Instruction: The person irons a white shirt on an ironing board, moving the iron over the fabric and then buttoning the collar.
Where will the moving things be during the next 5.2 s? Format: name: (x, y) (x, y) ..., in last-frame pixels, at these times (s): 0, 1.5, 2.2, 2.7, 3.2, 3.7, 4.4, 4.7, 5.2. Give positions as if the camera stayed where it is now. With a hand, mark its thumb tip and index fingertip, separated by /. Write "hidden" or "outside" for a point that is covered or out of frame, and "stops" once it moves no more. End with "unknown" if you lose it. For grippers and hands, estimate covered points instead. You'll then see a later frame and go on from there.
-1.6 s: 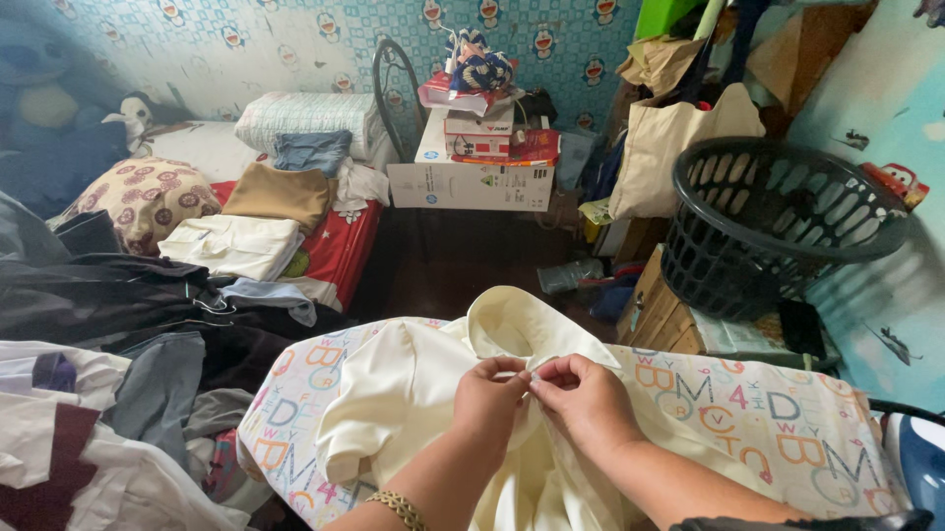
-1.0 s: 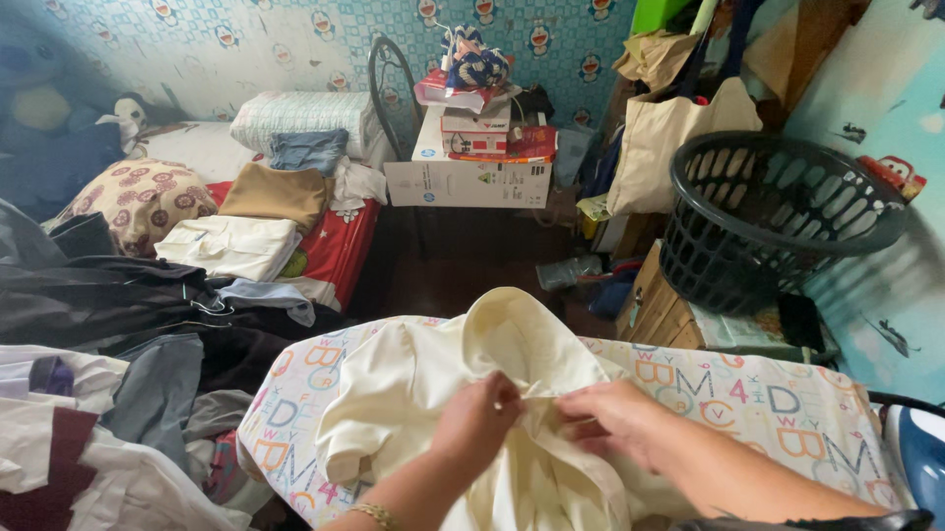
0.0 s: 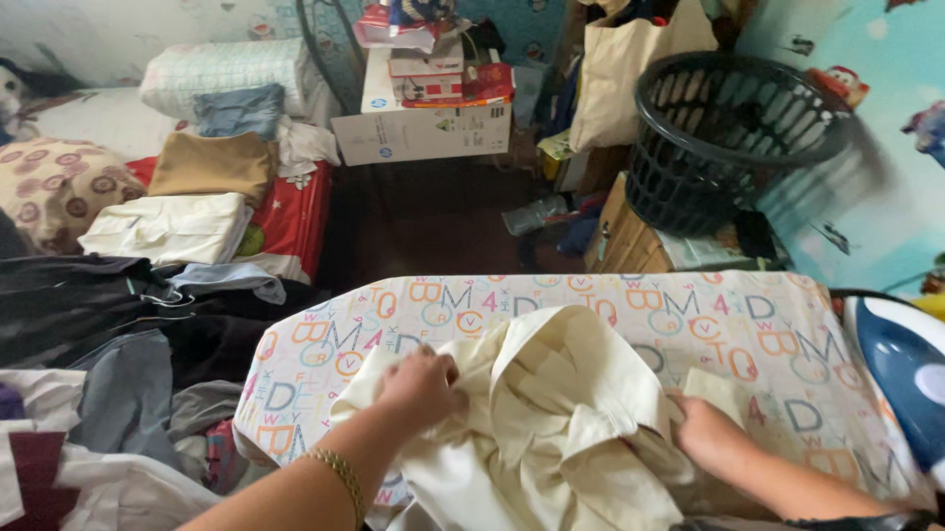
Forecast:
white short-sleeved shirt with badge: (539, 435) (575, 451) outside (564, 399) (573, 391) (592, 380) (577, 383) (577, 391) (607, 396)
left hand: (460, 402)/(453, 384) (419, 342)/(419, 328) (442, 472)/(457, 455) (404, 269)/(407, 263) (563, 351)/(559, 326) (594, 301)/(571, 264) (561, 360)/(529, 326) (552, 337)/(544, 332) (605, 312)/(594, 327)
right hand: (667, 424)/(655, 407) (679, 332)/(677, 334) outside (745, 305)/(742, 295) (774, 326)/(778, 331) (772, 325)/(781, 313) (802, 351)/(824, 340) (821, 341)/(838, 293) (750, 386)/(730, 349)

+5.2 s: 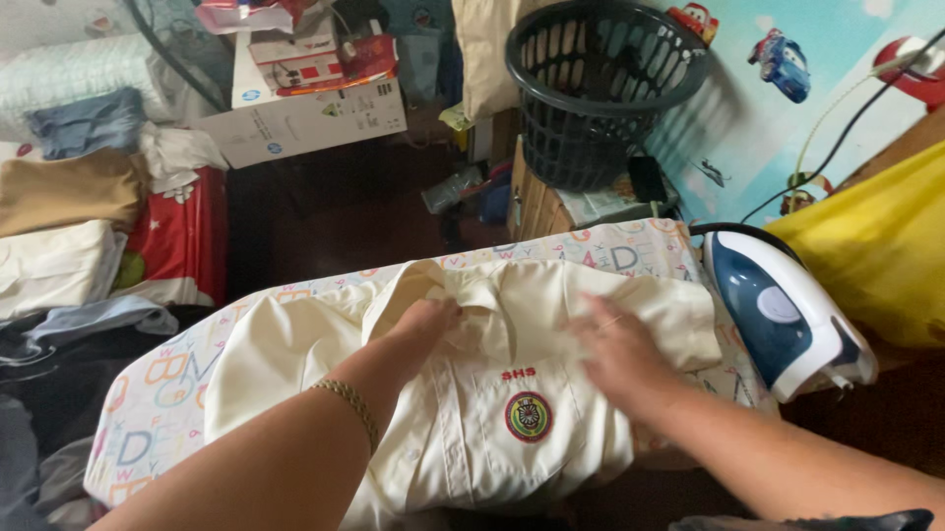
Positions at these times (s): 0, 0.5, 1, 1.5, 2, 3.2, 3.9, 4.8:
white short-sleeved shirt with badge: (465, 391) (488, 371) (462, 401) (462, 401) (445, 402) (474, 391) (465, 399) (449, 363)
left hand: (465, 306)/(462, 321) (441, 222)/(440, 203) (495, 332)/(496, 290) (495, 333)/(485, 293) (484, 351)/(489, 281) (514, 342)/(509, 295) (522, 342)/(535, 290) (273, 312)/(276, 295)
right hand: (585, 363)/(566, 330) (563, 376)/(554, 331) (521, 323)/(515, 293) (484, 262)/(487, 255) (503, 319)/(492, 277) (511, 261)/(516, 242) (546, 270)/(534, 263) (428, 231)/(432, 228)

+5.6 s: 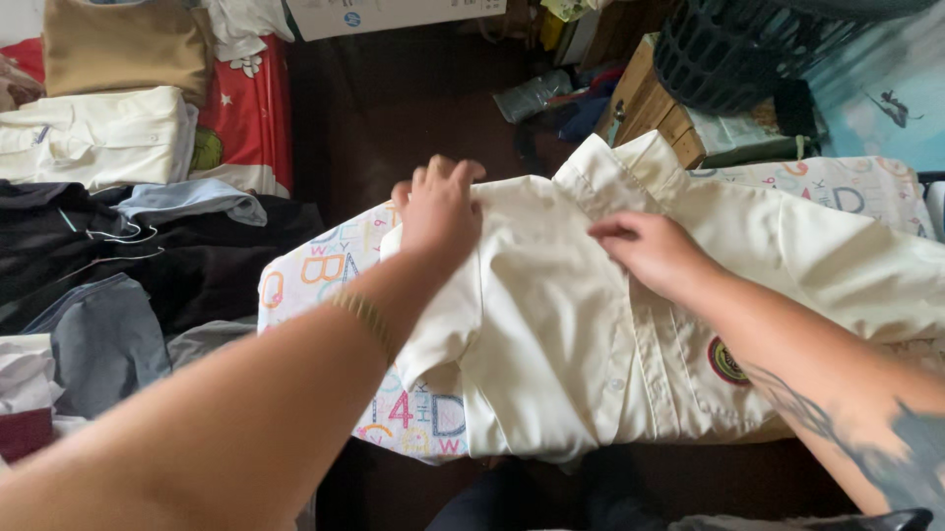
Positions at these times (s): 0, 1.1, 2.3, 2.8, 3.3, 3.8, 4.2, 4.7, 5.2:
white short-sleeved shirt with badge: (620, 310) (646, 298) (646, 316) (647, 334) (629, 320) (637, 311) (642, 308) (642, 309) (649, 317)
left hand: (477, 204)/(479, 173) (455, 369)/(459, 341) (465, 412)/(433, 397) (611, 397)/(622, 362) (633, 394)/(637, 353) (624, 405)/(627, 363) (637, 393)/(631, 370) (640, 384)/(630, 379) (624, 381)/(615, 379)
right hand: (604, 245)/(594, 235) (614, 365)/(609, 341) (642, 390)/(653, 348) (652, 300)/(641, 285) (614, 245)/(624, 242) (621, 238)/(632, 227) (652, 356)/(651, 352) (646, 408)/(661, 385) (644, 394)/(665, 382)

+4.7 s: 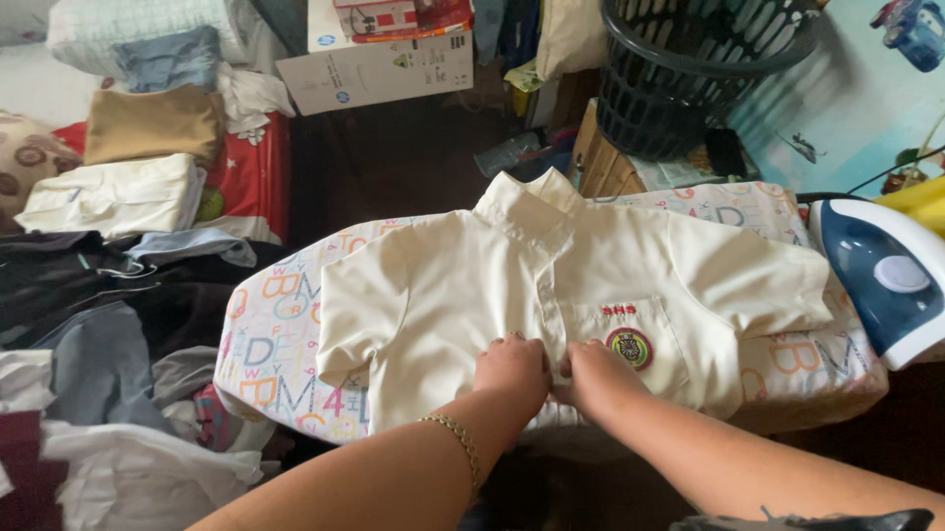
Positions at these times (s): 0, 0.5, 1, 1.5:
left hand: (543, 367)/(538, 365) (532, 366)/(527, 366) (569, 370)/(561, 362) (575, 374)/(576, 364)
right hand: (556, 395)/(572, 374) (552, 380)/(575, 370) (587, 367)/(586, 363) (596, 373)/(601, 366)

